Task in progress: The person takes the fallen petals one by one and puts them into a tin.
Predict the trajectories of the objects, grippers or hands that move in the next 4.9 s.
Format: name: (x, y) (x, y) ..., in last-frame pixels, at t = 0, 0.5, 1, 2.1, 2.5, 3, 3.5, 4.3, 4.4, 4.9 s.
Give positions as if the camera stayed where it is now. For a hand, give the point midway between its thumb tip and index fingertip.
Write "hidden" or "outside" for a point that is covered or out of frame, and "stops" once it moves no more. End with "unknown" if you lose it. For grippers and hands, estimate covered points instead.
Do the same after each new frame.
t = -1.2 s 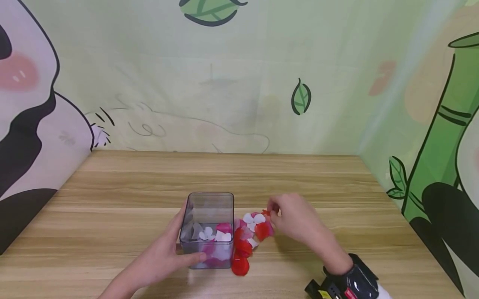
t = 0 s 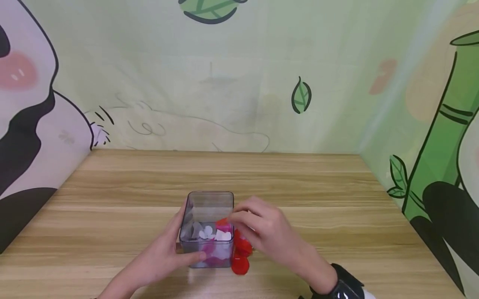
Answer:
orange-red petal: (222, 223) (212, 233) stops
small white petal: (253, 243) (253, 243) (253, 243) (249, 241) (250, 241) (253, 227) (240, 206) (225, 225) (222, 235) (222, 235)
right hand: (229, 218) (240, 207) (251, 227) (248, 233) (247, 235) (251, 222) (239, 207) (226, 214) (228, 211) (250, 206)

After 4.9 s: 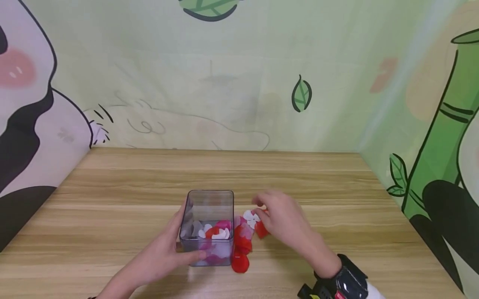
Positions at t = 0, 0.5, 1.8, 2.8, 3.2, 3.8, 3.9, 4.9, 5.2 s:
red petal: (261, 230) (260, 230) (259, 212) (262, 198) (260, 196) (240, 207) (234, 209) (223, 249) (223, 249)
magenta petal: hidden hidden hidden (266, 208) (263, 205) (258, 246) stops
right hand: (250, 204) (256, 219) (259, 206) (262, 196) (261, 194) (242, 205) (238, 205) (239, 207) (252, 226)

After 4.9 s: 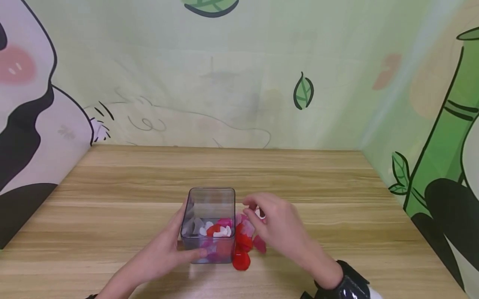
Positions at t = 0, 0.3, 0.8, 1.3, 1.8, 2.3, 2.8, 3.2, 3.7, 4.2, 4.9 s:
magenta petal: (260, 244) (260, 244) (260, 246) (257, 232) (248, 206) (237, 208) (231, 220) (224, 249) stops
right hand: (241, 205) (253, 224) (253, 233) (255, 219) (249, 201) (240, 202) (233, 210) (236, 207) (241, 220) (242, 244) (241, 249)

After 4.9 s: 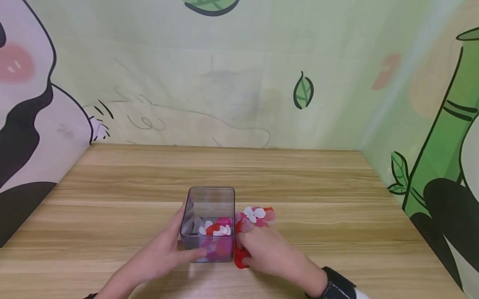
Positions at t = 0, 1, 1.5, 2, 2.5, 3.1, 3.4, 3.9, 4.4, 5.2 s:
round deep red petal: (241, 258) (249, 231) (250, 212) (239, 206) (231, 219) (220, 242) stops
pink petal: (262, 223) (262, 223) (262, 223) (262, 223) (262, 223) (262, 223) (262, 223) (261, 224) (258, 225) (260, 212)
right hand: (241, 248) (251, 222) (251, 208) (242, 202) (234, 210) (248, 198) (252, 204) (257, 222) (256, 226) (259, 213)

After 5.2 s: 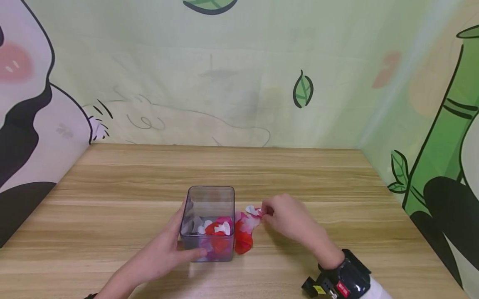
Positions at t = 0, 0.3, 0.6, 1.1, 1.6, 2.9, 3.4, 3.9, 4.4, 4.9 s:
pink petal: (260, 212) (261, 209) (261, 205) (258, 201) (249, 199) (222, 212) (215, 227) stops
white flower-shaped petal: (252, 211) (253, 211) (253, 212) (254, 220) (264, 219) stops
orange-red petal: hidden (267, 218) (263, 221) (263, 231) stops
right hand: (258, 213) (259, 209) (258, 206) (256, 201) (248, 201) (227, 212) (241, 196) (260, 210) stops

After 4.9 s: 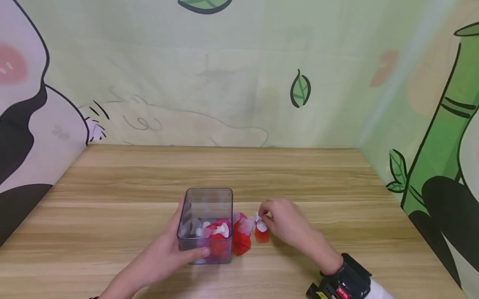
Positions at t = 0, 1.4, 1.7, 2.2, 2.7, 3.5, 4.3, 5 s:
white flower-shaped petal: (260, 222) (236, 203) (228, 214) (223, 230) stops
orange-red petal: (261, 234) (261, 234) (261, 234) (261, 234) (259, 236) (259, 233) (250, 213) (234, 206)
right hand: (257, 213) (241, 198) (232, 205) (238, 203) (256, 224) (258, 223) (251, 207) (237, 202)

